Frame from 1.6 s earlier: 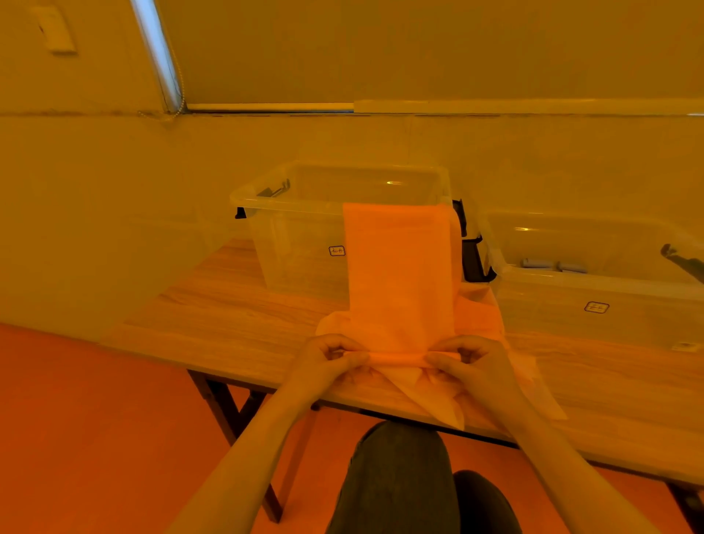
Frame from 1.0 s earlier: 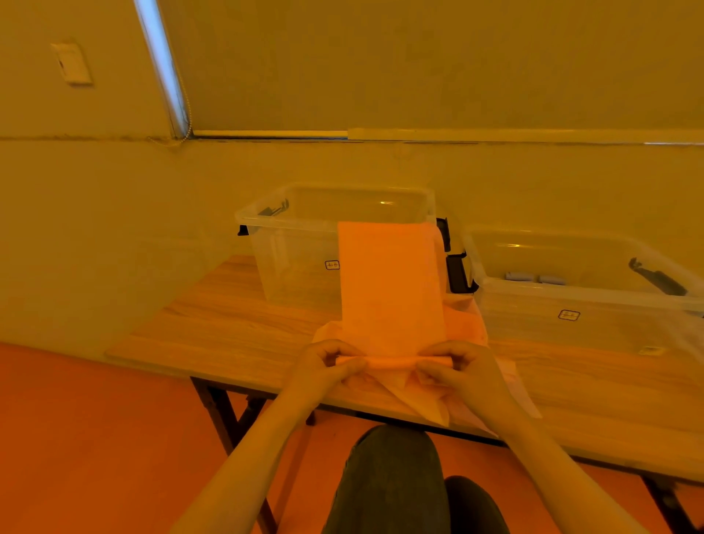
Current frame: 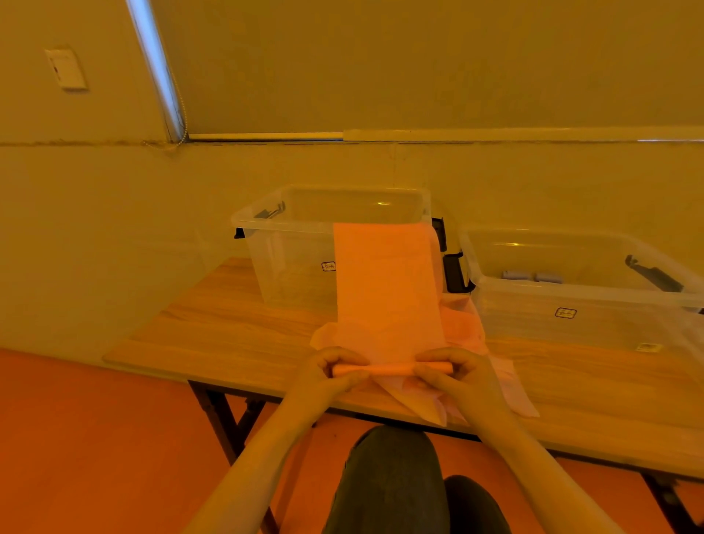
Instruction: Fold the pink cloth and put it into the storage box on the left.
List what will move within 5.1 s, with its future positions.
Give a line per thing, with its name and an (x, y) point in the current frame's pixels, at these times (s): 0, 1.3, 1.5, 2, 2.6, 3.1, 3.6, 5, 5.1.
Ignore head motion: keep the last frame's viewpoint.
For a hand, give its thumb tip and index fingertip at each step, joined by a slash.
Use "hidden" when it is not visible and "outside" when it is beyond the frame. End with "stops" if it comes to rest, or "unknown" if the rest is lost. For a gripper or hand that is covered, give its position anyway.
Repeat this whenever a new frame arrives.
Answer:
pink cloth strip: (389, 314) (391, 314) (390, 314) (388, 316) (387, 316) (386, 317) (387, 318) (392, 346) (391, 347)
right hand: (418, 370)/(418, 357) (415, 368)/(417, 361) (411, 367)/(412, 355) (406, 379)/(410, 365) stops

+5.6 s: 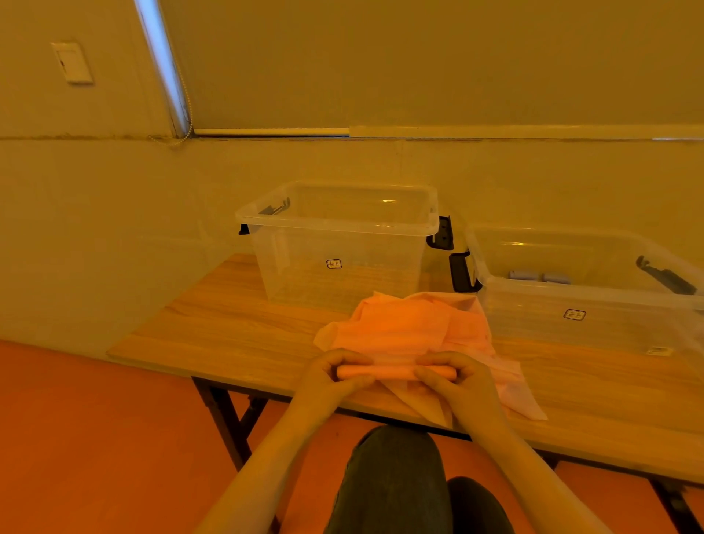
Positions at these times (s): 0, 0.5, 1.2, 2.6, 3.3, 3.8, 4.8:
pink cloth strip: (397, 346) (395, 345) (393, 328) (415, 283) (424, 300) (421, 311) (432, 309)
left hand: (373, 374)/(372, 361) (369, 371)/(369, 356) (361, 321)/(363, 311) (368, 233)/(373, 224) (384, 255)/(387, 240) (383, 267)/(383, 252) (389, 268)/(387, 253)
right hand: (417, 372)/(420, 362) (419, 365)/(421, 359) (417, 333)/(422, 316) (455, 227)/(456, 214) (459, 254)/(463, 245) (454, 263)/(455, 254) (454, 264)/(462, 246)

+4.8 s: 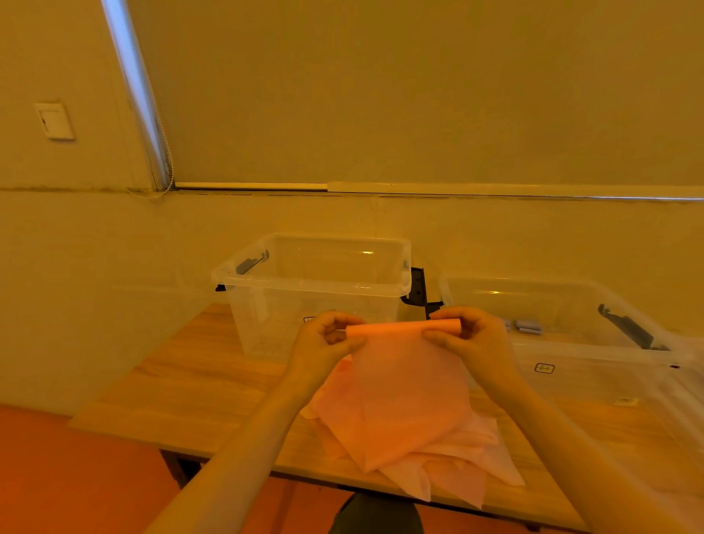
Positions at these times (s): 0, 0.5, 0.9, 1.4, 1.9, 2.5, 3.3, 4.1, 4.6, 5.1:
pink cloth strip: (406, 377) (404, 375) (400, 374) (394, 373) (395, 373) (393, 370) (392, 365) stops
left hand: (364, 334)/(362, 319) (363, 333)/(360, 315) (357, 326)/(358, 314) (356, 326)/(355, 313) (359, 331)/(357, 314) (358, 330)/(356, 315) (352, 323)/(354, 316) (356, 332)/(358, 319) (359, 334)/(359, 319) (359, 337)/(358, 317)

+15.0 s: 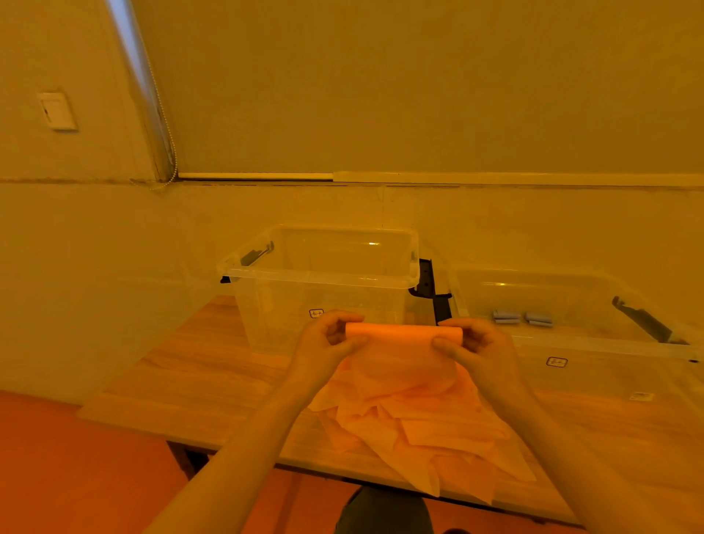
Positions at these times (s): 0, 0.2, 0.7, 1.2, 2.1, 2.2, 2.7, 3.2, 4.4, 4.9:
pink cloth strip: (404, 353) (402, 353) (405, 351) (403, 347) (409, 343) (410, 343) (424, 338) (429, 325) (438, 303) (435, 307)
left hand: (366, 335)/(364, 316) (360, 328)/(361, 316) (365, 329)/(362, 315) (364, 333)/(359, 313) (368, 324)/(361, 302) (367, 321)/(362, 300) (377, 295)/(372, 278) (381, 283)/(379, 265) (390, 244)/(394, 235) (394, 251)/(388, 237)
right hand: (434, 340)/(440, 322) (434, 345)/(441, 317) (437, 335)/(445, 316) (438, 333)/(443, 323) (449, 321)/(452, 307) (451, 320)/(451, 311) (458, 309)/(460, 290) (461, 290)/(467, 271) (473, 261)/(476, 239) (478, 259)/(478, 242)

